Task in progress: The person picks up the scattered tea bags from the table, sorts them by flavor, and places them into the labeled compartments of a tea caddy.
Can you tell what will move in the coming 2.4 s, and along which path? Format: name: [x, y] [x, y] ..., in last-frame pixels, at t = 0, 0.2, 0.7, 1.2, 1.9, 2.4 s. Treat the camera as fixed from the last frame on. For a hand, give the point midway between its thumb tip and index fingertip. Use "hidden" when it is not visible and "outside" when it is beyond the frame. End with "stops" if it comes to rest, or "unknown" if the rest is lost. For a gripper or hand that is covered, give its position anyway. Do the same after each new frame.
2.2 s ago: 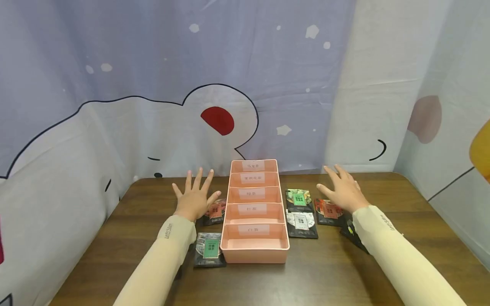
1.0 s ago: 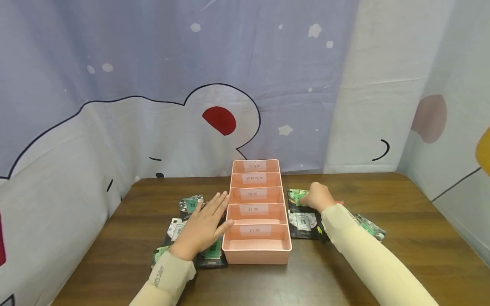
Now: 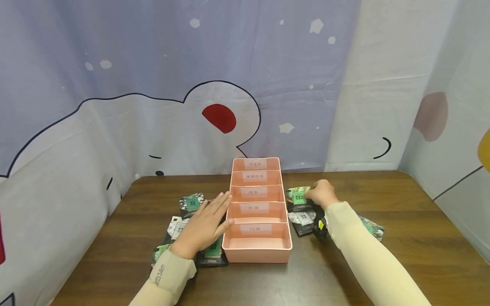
yellow-green tea bag with bright green label: [299, 198] [297, 200] [298, 196] [302, 182] [296, 163] [279, 157]
right hand: [303, 195] [303, 191] [303, 186] [311, 175] [305, 156] [288, 150]

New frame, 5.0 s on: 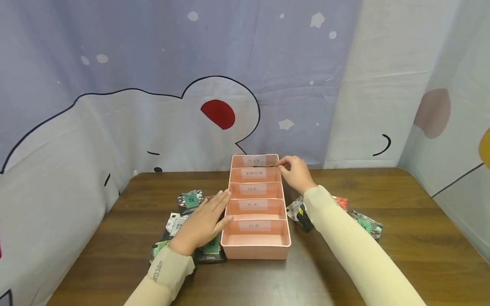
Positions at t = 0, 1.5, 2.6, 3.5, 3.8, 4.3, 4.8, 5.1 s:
white and black tea bag: [296, 210] [301, 212] [299, 221] [300, 205] [304, 198] [305, 192] [294, 197] [283, 205]
right hand: [276, 166] [302, 202] [300, 207] [304, 194] [311, 188] [312, 182] [304, 187] [293, 195]

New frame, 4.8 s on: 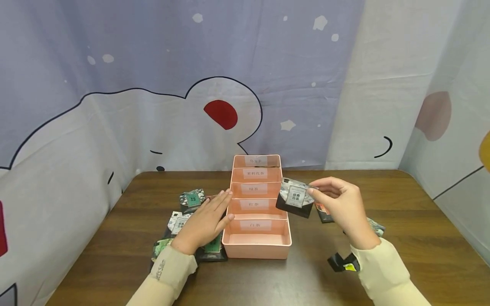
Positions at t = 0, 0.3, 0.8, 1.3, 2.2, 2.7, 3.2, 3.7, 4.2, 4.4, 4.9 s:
white and black tea bag: [296, 197] [284, 205] [272, 220] [272, 237] [270, 242] stops
right hand: [305, 187] [294, 194] [280, 212] [278, 229] [278, 240] [291, 216] [314, 192] [326, 193] [329, 202] [327, 204] [326, 200]

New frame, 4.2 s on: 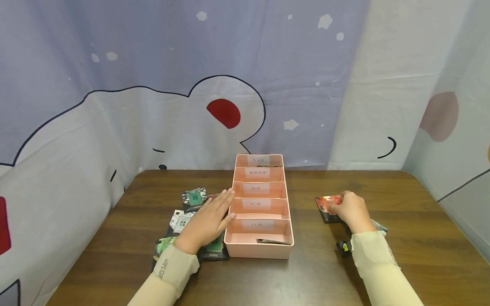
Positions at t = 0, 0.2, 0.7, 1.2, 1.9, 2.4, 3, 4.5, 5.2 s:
red and black tea bag: [329, 207] [329, 208] [327, 208] [325, 208] [315, 197] [312, 191] [299, 188] [271, 214] [271, 212]
right hand: [331, 202] [330, 204] [329, 200] [328, 198] [323, 191] [321, 186] [310, 184] [283, 213] [286, 213]

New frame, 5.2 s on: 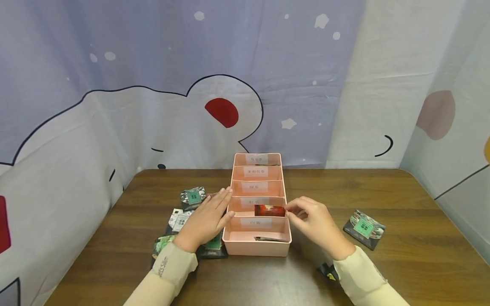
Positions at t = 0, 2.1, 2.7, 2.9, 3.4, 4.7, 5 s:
dark patterned tea bag with green label: [364, 229] [362, 226] [358, 224] [354, 222] [349, 212] [315, 181] [301, 175]
right hand: [283, 211] [360, 222] [359, 219] [358, 215] [353, 204] [326, 176] [315, 170]

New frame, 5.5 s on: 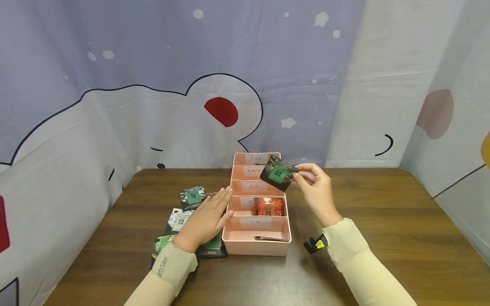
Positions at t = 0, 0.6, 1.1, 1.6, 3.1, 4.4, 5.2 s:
dark patterned tea bag with green label: [279, 173] [270, 186] [268, 193] stops
right hand: [292, 171] [281, 182] [279, 192] [278, 194] [279, 202] stops

